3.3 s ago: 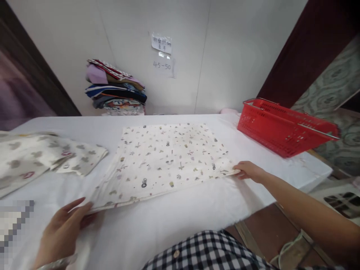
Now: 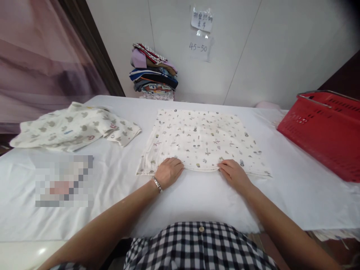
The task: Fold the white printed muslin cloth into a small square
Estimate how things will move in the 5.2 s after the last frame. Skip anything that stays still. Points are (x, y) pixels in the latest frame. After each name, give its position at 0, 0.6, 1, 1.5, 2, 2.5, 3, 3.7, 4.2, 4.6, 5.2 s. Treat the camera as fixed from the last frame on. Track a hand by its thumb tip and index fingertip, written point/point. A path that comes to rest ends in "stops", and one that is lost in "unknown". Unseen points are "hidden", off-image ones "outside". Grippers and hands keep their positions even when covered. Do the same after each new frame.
right hand: (222, 169)/(217, 167) (224, 167)/(219, 166) (221, 168)/(218, 166) (221, 164)/(217, 164) (220, 170)/(217, 171) (217, 167)/(215, 168) (219, 171)/(216, 173) (220, 173)/(215, 173) (202, 172)/(198, 169) (197, 175)/(195, 175) (186, 176)/(188, 177)

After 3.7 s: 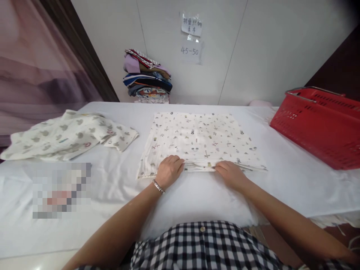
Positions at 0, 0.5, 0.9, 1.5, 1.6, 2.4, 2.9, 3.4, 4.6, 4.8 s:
white printed muslin cloth: (199, 140) (199, 140) (199, 141) (200, 141) (200, 141) (202, 143) (204, 144) stops
left hand: (183, 163)/(184, 163) (183, 164)/(183, 164) (184, 165)/(184, 164) (183, 166)/(183, 167) (183, 166)/(183, 167) (158, 174)/(166, 170) (148, 178)/(158, 169) (163, 178)/(165, 179) (153, 182)/(153, 186) (152, 183)/(154, 185)
right hand: (219, 170)/(214, 171) (202, 171)/(197, 168) (197, 174)/(196, 174) (187, 176)/(188, 176) (185, 176)/(186, 175) (184, 178)/(183, 178) (184, 180)/(183, 180) (180, 179)/(179, 179) (179, 182)/(173, 183) (175, 179)/(171, 177)

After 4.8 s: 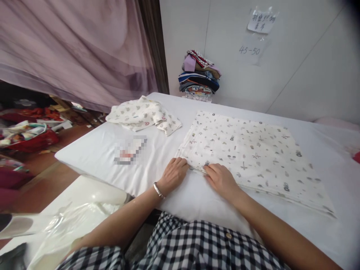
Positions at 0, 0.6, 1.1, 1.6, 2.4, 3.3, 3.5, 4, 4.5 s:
white printed muslin cloth: (249, 152) (248, 153) (246, 153) (247, 153) (244, 151) (240, 148) stops
left hand: (186, 168)/(187, 171) (182, 171)/(186, 170) (174, 170)/(178, 165) (176, 162)/(174, 160) (172, 164)/(172, 155) (173, 160)/(174, 153) (174, 160)/(175, 153) (195, 167)/(194, 159) (212, 166)/(211, 166)
right hand: (207, 174)/(204, 170) (201, 172)/(198, 166) (190, 165)/(186, 163) (192, 160)/(190, 159) (179, 164)/(178, 164) (239, 178)/(230, 173) (270, 187)/(261, 177) (286, 191)/(279, 184) (267, 196)/(261, 193)

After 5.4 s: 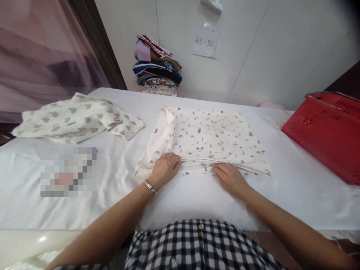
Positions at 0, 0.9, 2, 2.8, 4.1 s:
white printed muslin cloth: (205, 140) (205, 141) (206, 143) (198, 142) (198, 142)
left hand: (180, 163)/(180, 161) (171, 166)/(176, 164) (195, 171)/(198, 171) (190, 171)/(198, 167) (189, 170)/(198, 166)
right hand: (219, 173)/(212, 169) (221, 179)/(216, 181) (213, 184)/(207, 180) (250, 189)/(242, 181) (273, 177)/(274, 183)

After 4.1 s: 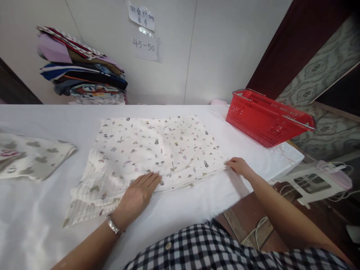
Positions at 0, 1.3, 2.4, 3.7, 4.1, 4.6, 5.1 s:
white printed muslin cloth: (156, 152) (170, 156) (172, 155) (161, 156) (162, 157) stops
left hand: (150, 187)/(161, 178) (135, 197)/(144, 188) (89, 220)/(81, 226) (81, 211)/(75, 201) (79, 215)/(70, 202) (86, 211)/(73, 201) (80, 213)/(72, 203)

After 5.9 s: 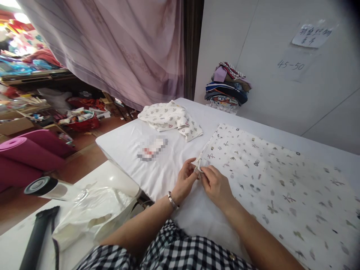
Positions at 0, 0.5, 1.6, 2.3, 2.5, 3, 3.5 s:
white printed muslin cloth: (278, 186) (278, 187) (276, 185) (275, 186) (276, 186) (276, 188) (271, 182)
left hand: (199, 171)/(197, 160) (197, 171)/(197, 161) (197, 170)/(196, 160) (196, 168)/(195, 160) (196, 169)/(194, 160) (186, 168)/(186, 159) (185, 170)/(185, 162)
right hand: (204, 175)/(199, 171) (204, 172)/(200, 173) (211, 167)/(207, 170) (204, 173)/(202, 176) (201, 175)/(199, 179) (206, 197)/(200, 183) (287, 219)/(279, 208)

